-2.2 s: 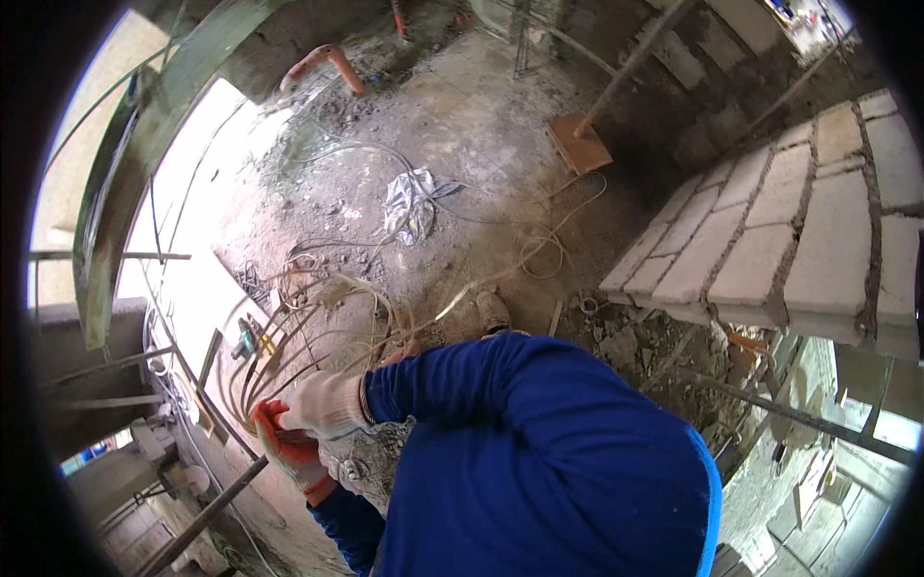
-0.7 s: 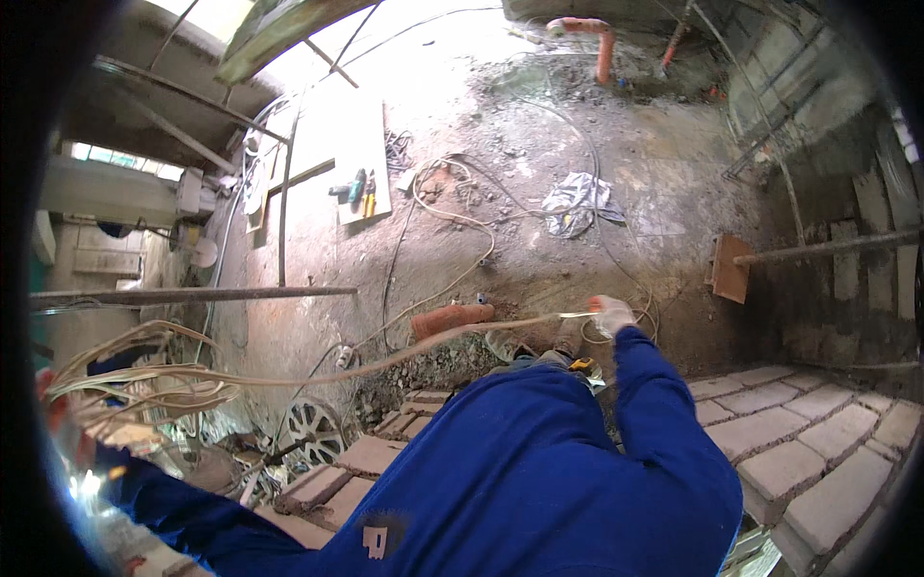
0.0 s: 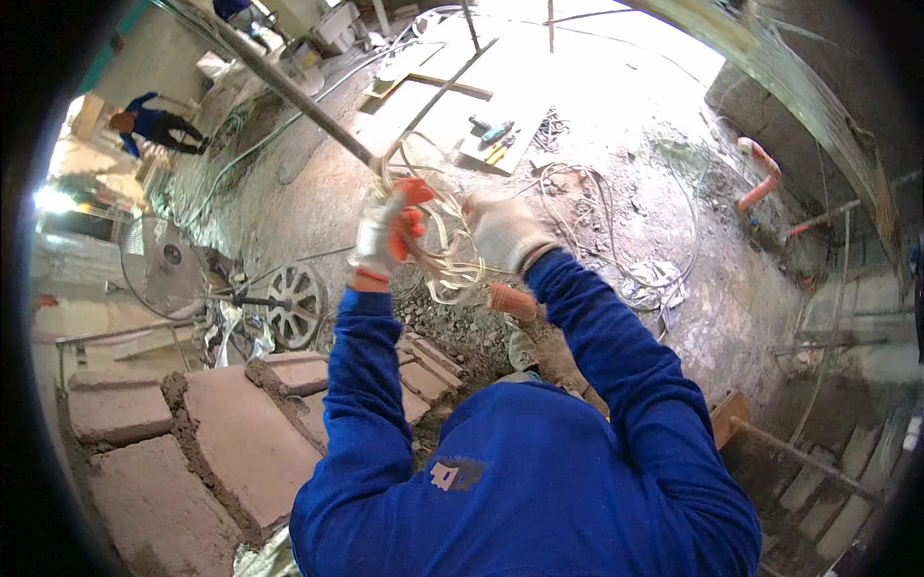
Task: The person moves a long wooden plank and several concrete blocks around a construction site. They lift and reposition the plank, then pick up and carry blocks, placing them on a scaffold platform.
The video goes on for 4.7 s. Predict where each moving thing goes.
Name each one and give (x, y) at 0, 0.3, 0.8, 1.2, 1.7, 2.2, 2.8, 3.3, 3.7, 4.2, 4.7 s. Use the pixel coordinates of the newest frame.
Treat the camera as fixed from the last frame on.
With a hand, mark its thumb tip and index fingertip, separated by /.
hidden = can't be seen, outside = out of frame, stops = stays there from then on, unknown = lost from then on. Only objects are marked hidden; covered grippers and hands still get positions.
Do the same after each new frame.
coiled white electrical cord: (440, 245) (457, 249) (466, 151) (378, 45) (460, 187) (508, 213) (542, 257) (542, 257) (542, 257) hidden hidden
left hand: (400, 187)/(416, 182) (450, 202)/(453, 207) (428, 83)/(440, 99) outside (474, 135)/(470, 146) (469, 165)/(468, 164) (475, 322)/(469, 329) (566, 331)/(562, 332) (621, 342)/(617, 336) (653, 321)/(652, 312) (650, 349)/(650, 342)
right hand: (475, 221)/(475, 216) (506, 265)/(511, 240) (636, 407)/(642, 408) (627, 373)/(633, 370) (624, 421)/(627, 422) (626, 390)/(632, 382) (622, 430)/(620, 431) (626, 466)/(621, 466) (600, 478)/(592, 475) (559, 492)/(546, 496) (517, 495)/(501, 491)

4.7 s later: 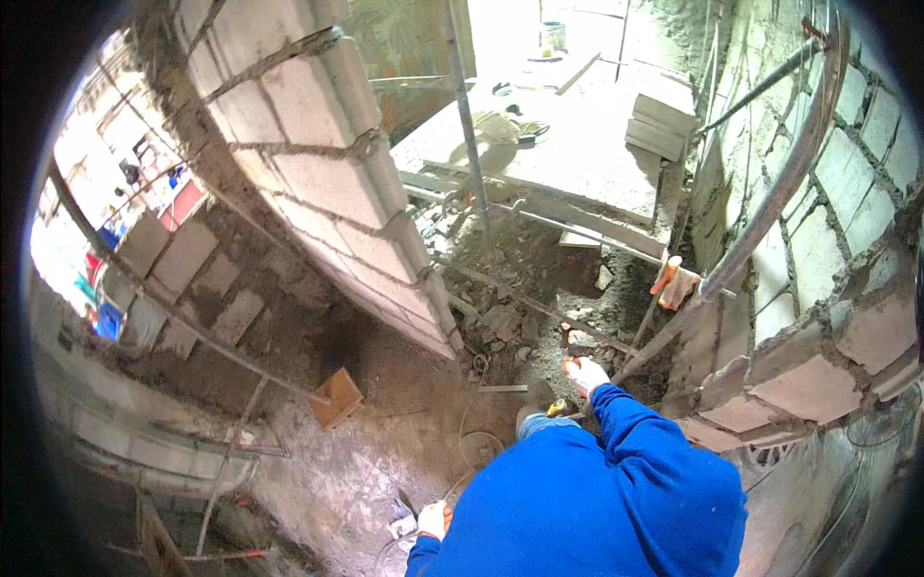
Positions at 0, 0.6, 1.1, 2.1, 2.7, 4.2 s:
left hand: (447, 504)/(447, 509) (424, 380)/(422, 378) (326, 143)/(285, 153) (301, 178)/(263, 187) (320, 152)/(283, 165) (336, 142)/(294, 150)
right hand: (566, 363)/(577, 359) (652, 129)/(650, 123) (696, 127)/(713, 139) (706, 127)/(712, 123) (678, 118)/(685, 115) (681, 116)/(702, 130)

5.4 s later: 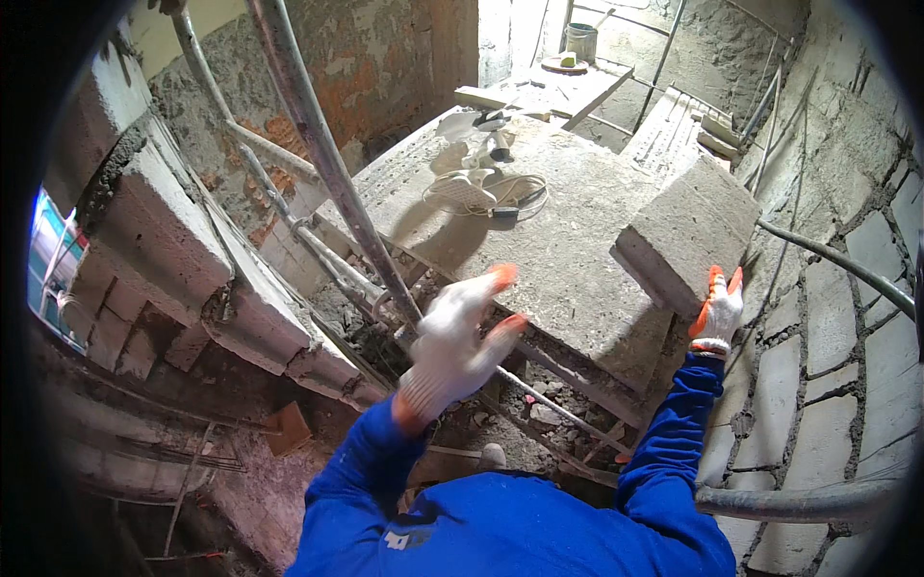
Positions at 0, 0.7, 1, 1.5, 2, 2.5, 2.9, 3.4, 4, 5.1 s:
gray hollow concrete block: (693, 234) (691, 274) (654, 351) (448, 514) (402, 496) (400, 527) (439, 502) (483, 440) (503, 443) (503, 443)
left hand: (495, 311)/(492, 273) (648, 264)/(643, 286) (582, 362)/(599, 385) (350, 535)/(387, 546) (349, 521)/(375, 524) (367, 545)/(378, 538) (404, 531)/(413, 540) outside (392, 565)/(399, 572) (145, 270)/(114, 254)
right hand: (718, 269)/(737, 266) (739, 308)/(749, 290) (746, 383)/(733, 342) outside/(453, 559) (376, 493)/(381, 494) (392, 512)/(394, 514) (427, 495)/(433, 494) (487, 466)/(489, 464) (555, 473)/(556, 470) (723, 253)/(728, 245)

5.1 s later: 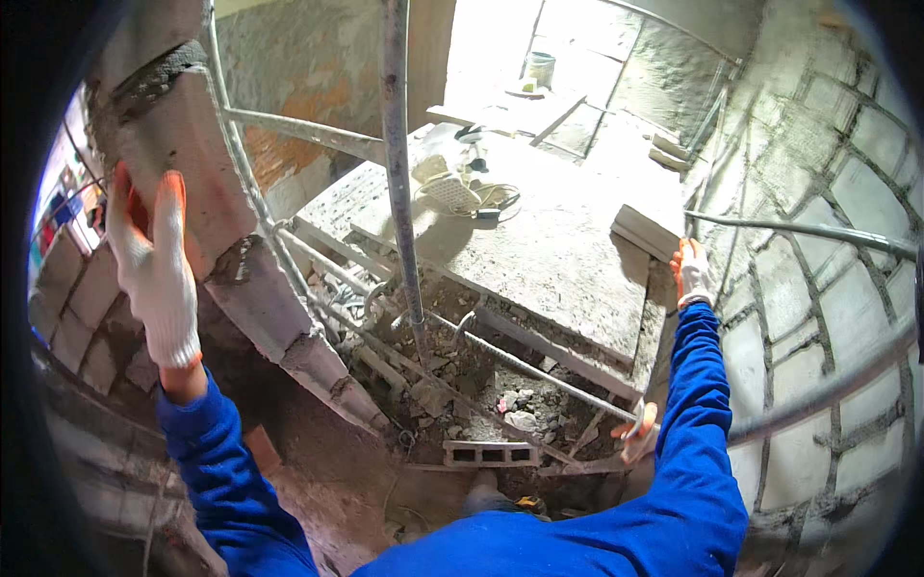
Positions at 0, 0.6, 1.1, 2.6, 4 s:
small white fan with cord: (456, 176) (456, 176) (445, 172) (318, 224) (330, 233)
left hand: (166, 196)/(123, 182) (166, 164)/(104, 194) (164, 177)/(108, 203) (161, 203)/(115, 206) (162, 194)/(110, 211)
right hand: (683, 240)/(686, 235) (462, 203)/(466, 160) (450, 204)/(439, 180) (330, 244)/(313, 227) (475, 201)/(481, 200)

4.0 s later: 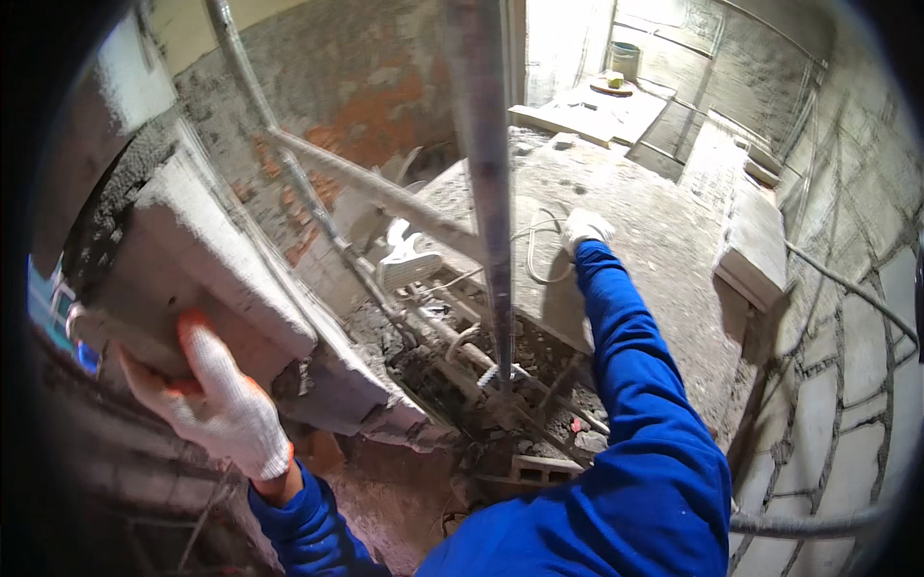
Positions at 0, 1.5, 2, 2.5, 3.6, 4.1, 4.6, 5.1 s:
gray hollow concrete block: (752, 245) (747, 246) (746, 246) (736, 240) (708, 354) (682, 346) (665, 341) (670, 347)
left hand: (183, 321)/(130, 333) (160, 354)/(143, 322) (151, 342)/(151, 373) (231, 296)/(153, 315) (228, 281)/(152, 292) (256, 278)/(168, 273) (239, 274)/(167, 284) (233, 291)/(159, 286)
right hand: (570, 226)/(576, 223) (779, 267)/(790, 277) (773, 269)/(781, 262) (749, 253)/(745, 251) (726, 375)/(729, 357) (677, 355)/(698, 344) (633, 389)/(655, 345) (626, 429)/(641, 385)

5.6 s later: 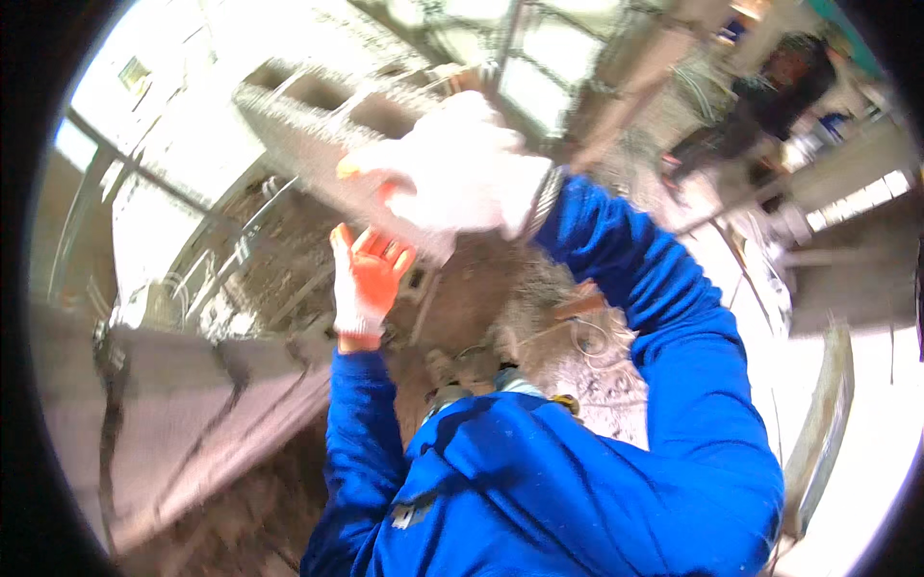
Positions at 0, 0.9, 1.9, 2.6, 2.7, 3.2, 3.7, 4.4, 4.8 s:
gray hollow concrete block: (346, 144) (519, 338) (463, 270) stops
wide dusty wooden board: (180, 166) (180, 166) (180, 166) (180, 166) (180, 166) (180, 166) (245, 75) (217, 92) (223, 87)
left hand: (340, 233)/(366, 224) (500, 352)/(520, 356) (425, 383)/(428, 389) (380, 337)/(379, 342) (371, 325)/(368, 330) (307, 350)/(291, 348) (114, 431)/(103, 497) unknown
right hand: (391, 189)/(356, 164) (508, 313)/(509, 313) (466, 311)/(470, 300) (433, 207)/(427, 204) (421, 167)/(414, 161) (393, 86)/(391, 56) (378, 90)/(381, 67) (371, 91)/(373, 60) (372, 90)/(374, 60)

